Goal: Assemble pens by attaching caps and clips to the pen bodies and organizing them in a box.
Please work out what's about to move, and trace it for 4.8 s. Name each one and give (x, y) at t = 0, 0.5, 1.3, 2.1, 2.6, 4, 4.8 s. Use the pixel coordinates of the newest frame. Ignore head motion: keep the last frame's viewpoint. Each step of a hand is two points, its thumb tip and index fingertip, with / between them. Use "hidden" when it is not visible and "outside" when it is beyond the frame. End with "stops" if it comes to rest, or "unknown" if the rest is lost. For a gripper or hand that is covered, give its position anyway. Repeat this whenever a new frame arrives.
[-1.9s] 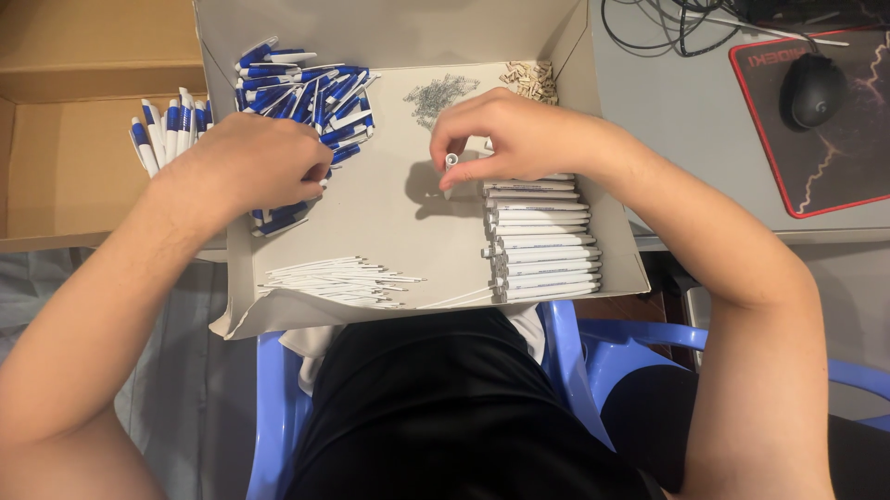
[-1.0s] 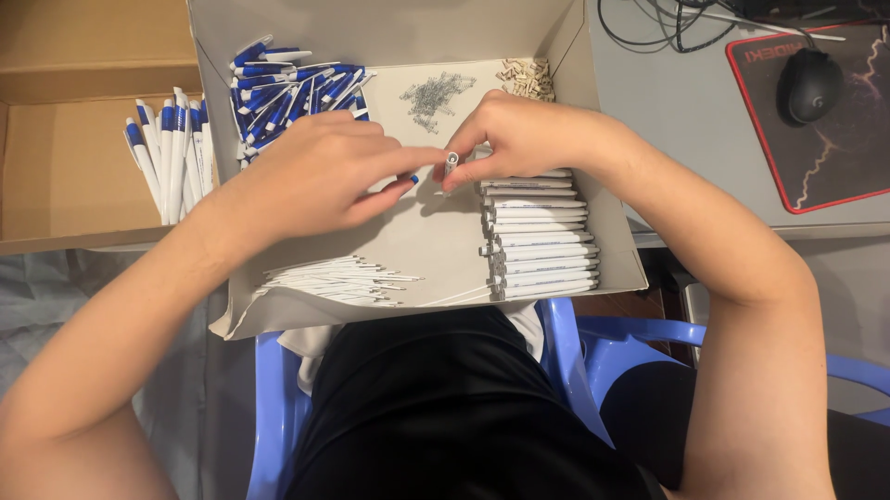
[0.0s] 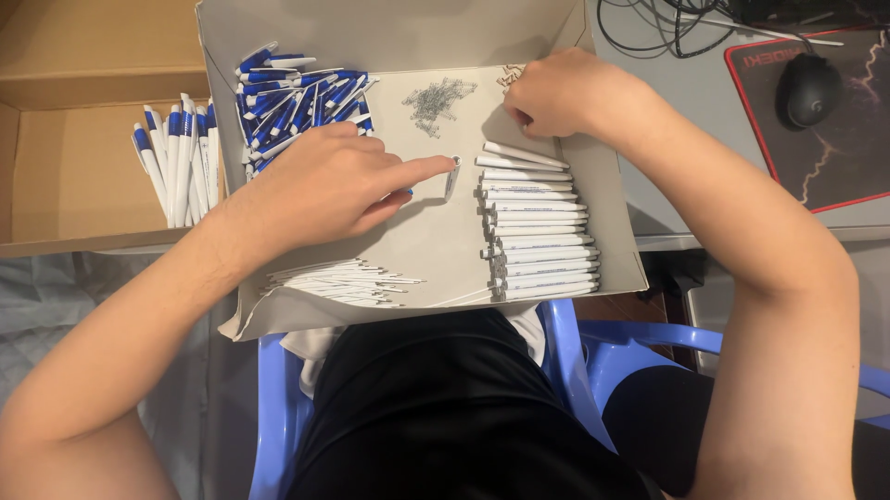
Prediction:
blue pen cap with white clip: (400, 194) (402, 193) (398, 191) (401, 201) (406, 169) (412, 157) (413, 159)
small beige pen clicker part: hidden hidden (456, 148) (449, 155) hidden (429, 166) hidden
left hand: (402, 193)/(446, 167) (402, 192)/(446, 162) (401, 193)/(444, 162) (404, 196)/(440, 162) (401, 145)/(414, 127) (413, 150)/(412, 153) (424, 158)/(422, 158)
right hand: (540, 119)/(539, 131) (522, 109)/(534, 120) (465, 143)/(470, 143) (463, 146)/(455, 157) (450, 144)/(447, 144) (438, 171)/(436, 177) (437, 173)/(440, 175)

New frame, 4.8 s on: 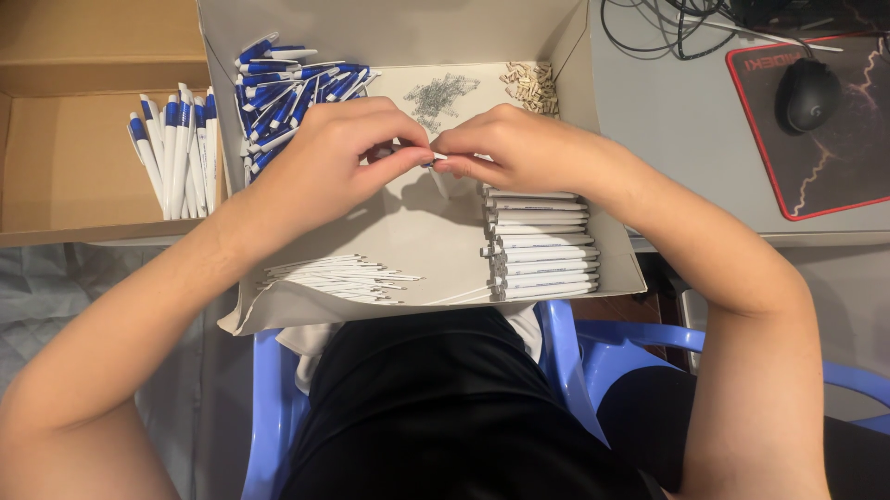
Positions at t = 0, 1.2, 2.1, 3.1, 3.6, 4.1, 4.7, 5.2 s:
white pen barrel: (439, 179) (434, 174) (451, 147) (456, 154) (458, 166) (440, 182) (452, 196) (454, 190)
blue pen cap with white clip: (417, 156) (411, 158) (387, 155) (393, 159) (390, 171) (357, 191) (372, 208) (377, 205)
left hand: (428, 154)/(426, 154) (421, 161)/(418, 155) (392, 169)/(404, 143) (405, 169)/(420, 157) (411, 180)/(425, 177) (376, 200)/(392, 192) (371, 229)/(377, 203) (375, 219)/(381, 198)
right hand: (441, 170)/(443, 172) (437, 187)/(456, 185) (448, 155)/(436, 152) (441, 165)/(438, 154) (441, 175)/(439, 164) (502, 182)/(486, 171) (512, 193)/(497, 185) (513, 177)/(512, 198)

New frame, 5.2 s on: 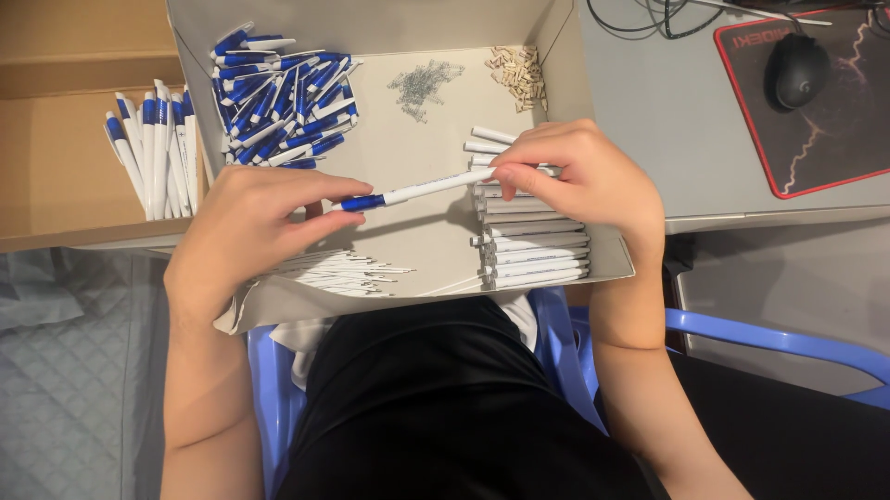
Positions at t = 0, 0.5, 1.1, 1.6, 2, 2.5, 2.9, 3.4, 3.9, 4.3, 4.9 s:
right hand: (498, 169)/(498, 190) (494, 176)/(479, 152) (497, 165)/(491, 163) (500, 164)/(493, 171) (501, 164)/(499, 184) (492, 175)/(493, 172) (498, 175)/(487, 182) stops

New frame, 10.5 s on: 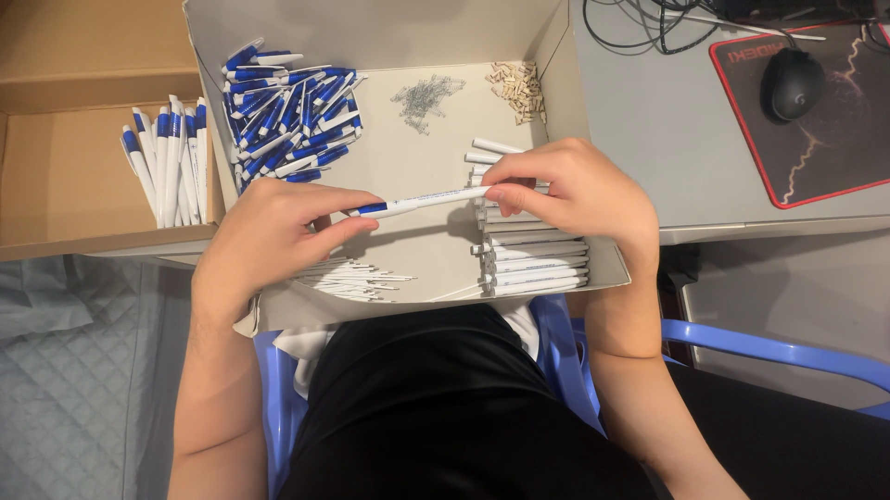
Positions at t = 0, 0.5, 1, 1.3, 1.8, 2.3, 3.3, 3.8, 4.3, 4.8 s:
white pen barrel: (442, 197) (443, 192) (443, 201) (442, 203) (441, 200) (249, 154) (183, 185) (181, 186) (179, 173) (179, 173)
blue pen cap with white clip: (370, 208) (368, 206) (369, 210) (369, 211) (369, 209) (171, 137) (183, 109) (182, 112) (183, 121) (183, 121)
left hand: (364, 224)/(379, 204) (364, 222)/(378, 203) (366, 227)/(378, 205) (366, 228)/(378, 207) (364, 224)/(378, 204) (196, 141)/(169, 124) (189, 116)/(181, 101) (182, 117)/(183, 107) (142, 96)/(172, 73) (297, 208)/(297, 212)
right hand: (495, 188)/(489, 202) (494, 190)/(491, 203) (495, 191)/(489, 207) (494, 190)/(502, 218) (496, 187)/(494, 212) (499, 194)/(486, 192) stops

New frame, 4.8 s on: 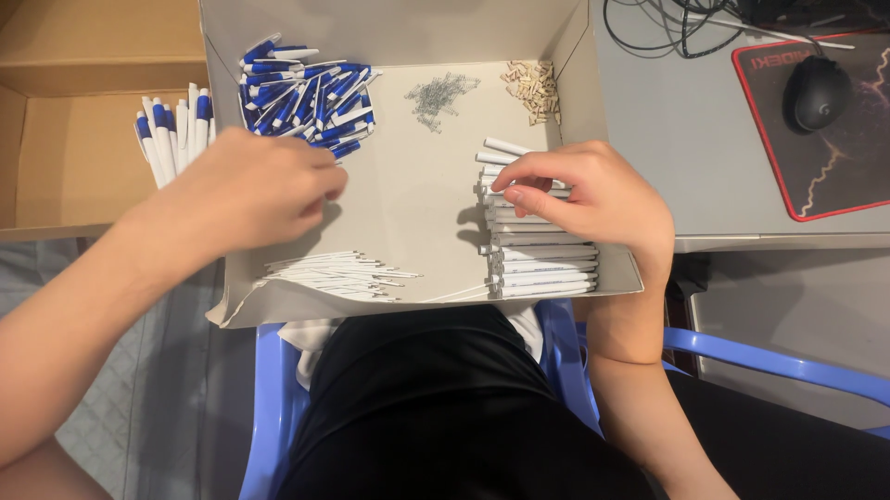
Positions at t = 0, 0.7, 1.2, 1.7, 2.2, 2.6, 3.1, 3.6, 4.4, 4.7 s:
thin white ink refill: hidden hidden hidden hidden (384, 198) (406, 177) (501, 168) (512, 159) stops
left hand: (313, 198)/(313, 202) (336, 255)/(330, 252) (335, 257)/(330, 254) (341, 248)/(331, 251) (374, 209)/(366, 206) (399, 193)/(398, 187) (498, 157)/(488, 153) (410, 99)/(409, 107) (407, 112)/(411, 121) (408, 102)/(414, 114)
right hand: (510, 191)/(499, 195) (511, 191)/(493, 194) (512, 192)/(492, 194) (512, 191)/(492, 193) (511, 191)/(492, 194) (510, 192)/(492, 194) (510, 199)/(509, 203) (511, 190)/(530, 211) (509, 187)/(524, 207) (511, 185)/(522, 207)

